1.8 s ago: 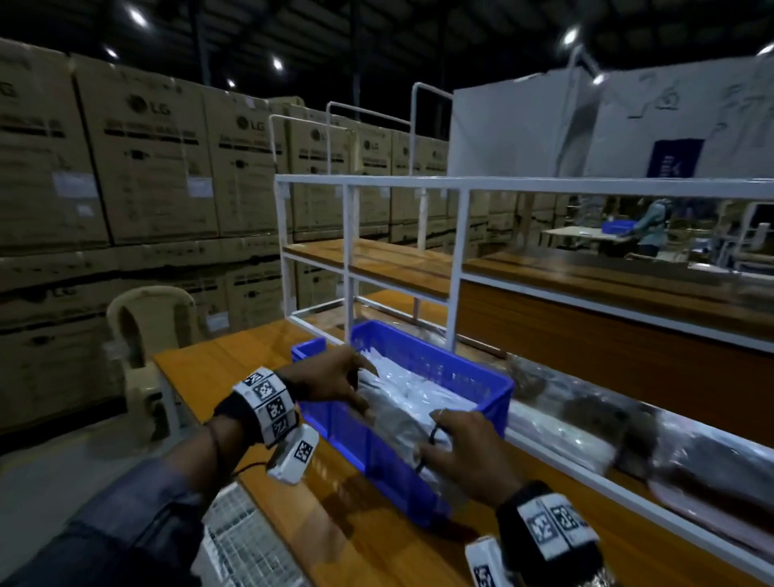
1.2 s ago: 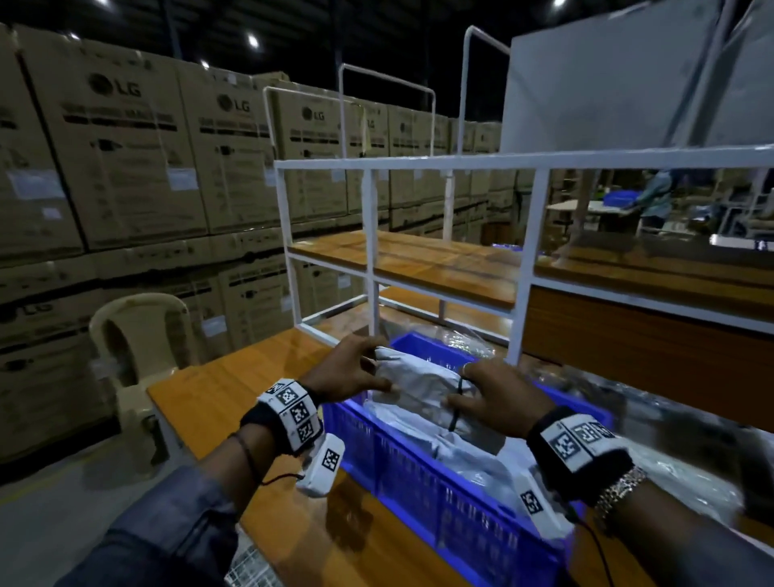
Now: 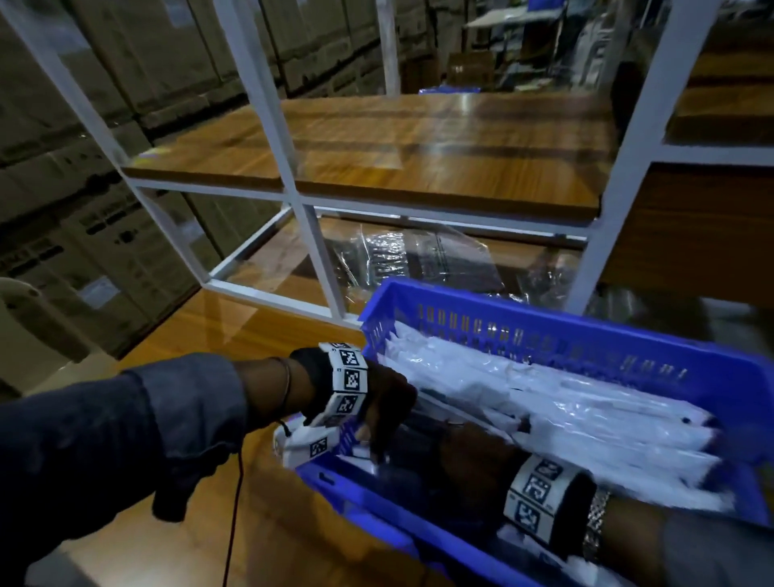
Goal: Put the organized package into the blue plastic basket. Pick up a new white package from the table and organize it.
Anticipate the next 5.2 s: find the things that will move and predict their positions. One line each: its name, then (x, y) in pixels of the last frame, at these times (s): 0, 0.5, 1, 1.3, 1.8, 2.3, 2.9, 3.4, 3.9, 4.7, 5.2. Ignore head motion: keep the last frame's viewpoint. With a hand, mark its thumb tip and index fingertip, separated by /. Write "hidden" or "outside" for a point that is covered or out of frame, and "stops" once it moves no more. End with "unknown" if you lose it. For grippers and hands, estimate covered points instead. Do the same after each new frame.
white plastic package: hidden hidden (410, 462) (447, 491) hidden hidden hidden hidden hidden hidden hidden

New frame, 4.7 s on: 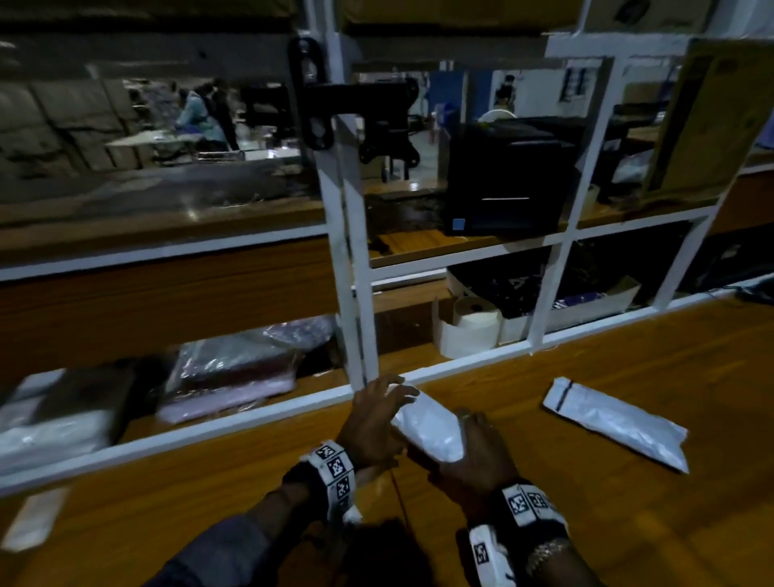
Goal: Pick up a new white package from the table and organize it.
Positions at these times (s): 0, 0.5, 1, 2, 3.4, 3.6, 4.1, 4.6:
white plastic package: (427, 424) outside outside outside outside outside outside outside
left hand: (413, 443)/(418, 395) outside outside outside outside outside outside outside
right hand: (429, 475)/(453, 416) outside/(232, 586) outside outside outside outside outside outside

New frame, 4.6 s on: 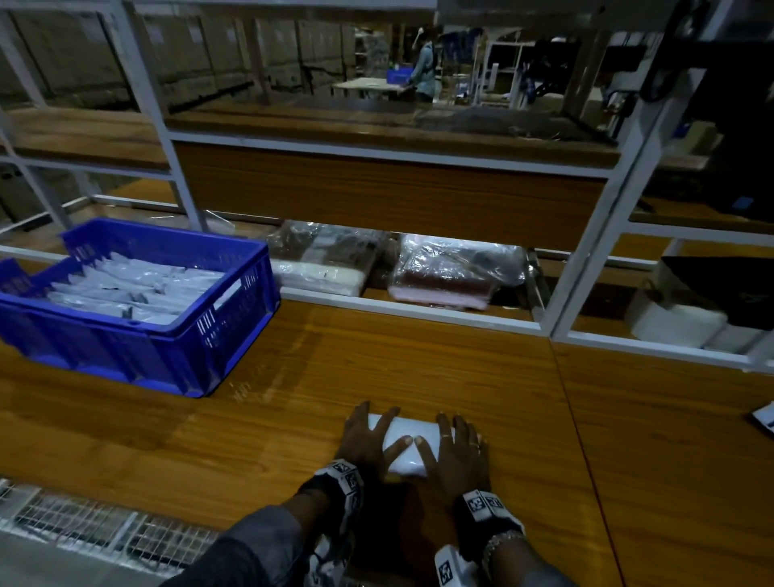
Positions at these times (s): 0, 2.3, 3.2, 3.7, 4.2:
left hand: (411, 440)/(397, 408) (397, 435)/(390, 411) (405, 465)/(403, 449) (401, 443)/(388, 421) (406, 459)/(405, 434)
right hand: (425, 436)/(440, 411) (415, 433)/(460, 416) (406, 474)/(412, 461) (425, 446)/(444, 421) (414, 463)/(413, 437)

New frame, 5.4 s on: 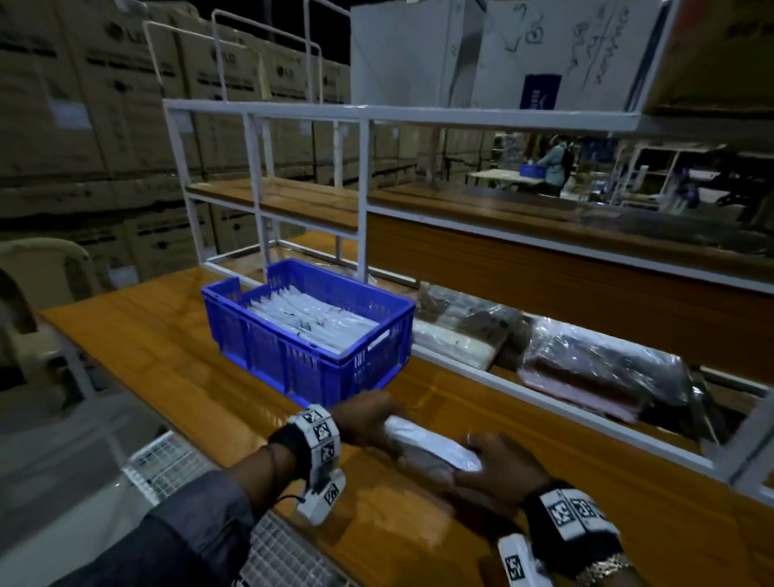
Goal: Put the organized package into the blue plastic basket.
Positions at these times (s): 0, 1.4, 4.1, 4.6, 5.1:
white plastic package: (431, 450) (269, 292) hidden hidden hidden
left hand: (404, 457)/(406, 430) (236, 289)/(249, 276) unknown
right hand: (449, 475)/(464, 458) (287, 297)/(290, 281) unknown

